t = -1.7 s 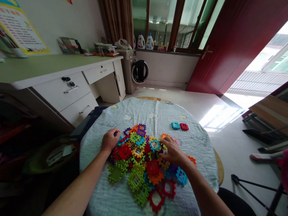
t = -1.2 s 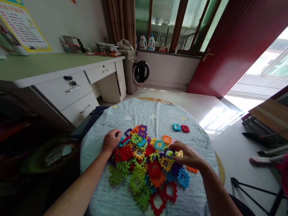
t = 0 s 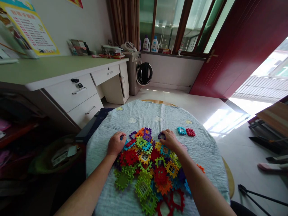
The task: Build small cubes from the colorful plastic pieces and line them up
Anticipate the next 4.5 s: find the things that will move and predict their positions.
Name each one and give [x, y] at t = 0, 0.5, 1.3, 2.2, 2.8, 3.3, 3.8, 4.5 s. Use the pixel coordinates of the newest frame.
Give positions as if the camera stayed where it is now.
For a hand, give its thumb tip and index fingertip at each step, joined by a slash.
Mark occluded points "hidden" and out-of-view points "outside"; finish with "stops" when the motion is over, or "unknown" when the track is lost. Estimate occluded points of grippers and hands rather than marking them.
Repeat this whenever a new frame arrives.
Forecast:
purple square plastic piece: [162, 136] [166, 138] [159, 133] [169, 137] [167, 139] [173, 130] stops
left hand: [124, 136]/[126, 137] [123, 137]/[123, 136] [125, 131]/[124, 130] [120, 127]/[119, 122] [120, 126]/[118, 121] [120, 126]/[118, 122] [120, 131]/[120, 127] [121, 133]/[120, 128]
right hand: [162, 140]/[161, 133] [165, 140]/[163, 132] [161, 137]/[159, 129] [168, 141]/[167, 133] [166, 145]/[164, 137] [173, 135]/[171, 125] [174, 135]/[171, 127] [179, 131]/[177, 122]

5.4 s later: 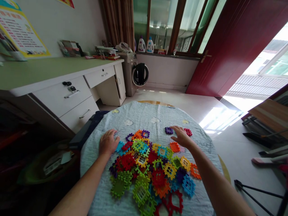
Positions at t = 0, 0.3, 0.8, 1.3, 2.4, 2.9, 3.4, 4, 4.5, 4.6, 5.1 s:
orange window piece: [196, 172] [196, 172] [195, 172] [195, 160] [176, 143] [176, 146] [189, 144] [186, 151] [185, 150] [182, 145] [159, 127]
orange square plastic piece: [175, 147] [175, 147] [175, 147] [175, 147] hidden [176, 147] [186, 152] [186, 152] [185, 151] [182, 146] [159, 128]
right hand: [173, 138]/[169, 129] [187, 154]/[183, 145] [193, 164]/[192, 161] [196, 160]/[192, 158] [176, 145]/[174, 146] [174, 149]/[174, 143] [187, 147]/[186, 139] [185, 156]/[184, 149] [183, 154]/[183, 148] [180, 150]/[179, 142] [158, 133]/[157, 126]

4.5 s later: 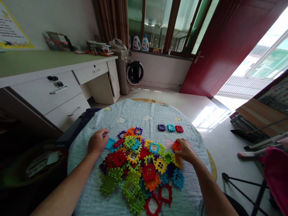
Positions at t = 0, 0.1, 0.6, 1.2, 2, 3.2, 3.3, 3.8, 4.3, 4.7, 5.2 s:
orange window piece: [176, 146] [174, 141] [152, 125] stops
orange square plastic piece: [176, 147] [174, 142] [152, 126] stops
purple open frame piece: [138, 131] [138, 131] [138, 131] [138, 131] [138, 131] [141, 136] stops
right hand: [175, 150]/[175, 144] [172, 146]/[171, 138] [151, 130]/[150, 123] [153, 129]/[152, 122] [139, 132]/[138, 130] [145, 139]/[144, 139] [146, 139]/[144, 140] [142, 137]/[141, 136] [129, 142]/[128, 141] [133, 150]/[129, 148] [131, 157]/[130, 147]

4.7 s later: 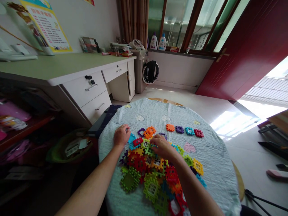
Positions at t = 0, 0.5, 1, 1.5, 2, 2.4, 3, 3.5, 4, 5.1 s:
orange square plastic piece: [150, 132] [150, 132] [150, 132] [150, 132] [150, 132] [150, 132] [150, 129] [151, 130] [150, 131] [169, 126]
right hand: [154, 148]/[150, 145] [152, 155]/[151, 144] [164, 152]/[163, 143] [178, 144]/[174, 142] [163, 137]/[160, 138] [152, 137]/[150, 139] [155, 131]/[148, 126] [154, 132]/[148, 129] [152, 135]/[148, 130] [169, 132]/[168, 124]

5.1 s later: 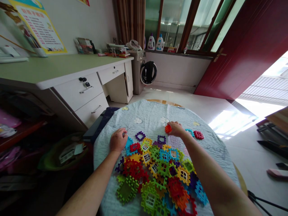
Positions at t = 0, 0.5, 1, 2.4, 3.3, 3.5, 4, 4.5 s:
purple open frame piece: [140, 136] [140, 136] [140, 136] [140, 136] [140, 136] [139, 135] [149, 131] [152, 130]
right hand: [168, 135]/[167, 126] [168, 134]/[166, 127] [173, 148]/[171, 139] [171, 156]/[169, 151] [156, 142]/[153, 139] [139, 139]/[140, 136] [150, 131]/[149, 127] [152, 133]/[154, 128]

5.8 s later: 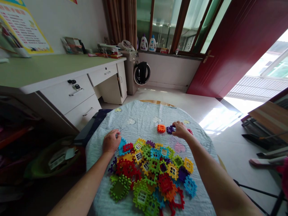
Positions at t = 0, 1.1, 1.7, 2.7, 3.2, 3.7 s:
heap of colorful plastic pieces: [149, 172] [149, 172] [149, 172] [149, 170] [150, 164] [151, 163]
left hand: [118, 135]/[120, 135] [118, 136]/[120, 135] [119, 136]/[120, 135] [141, 215]/[144, 173] [143, 183]/[143, 161] [129, 166]/[127, 152]
right hand: [173, 133]/[172, 126] [172, 134]/[172, 124] [188, 153]/[187, 150] [151, 203]/[151, 167] [150, 188]/[150, 166] [154, 177]/[153, 167]

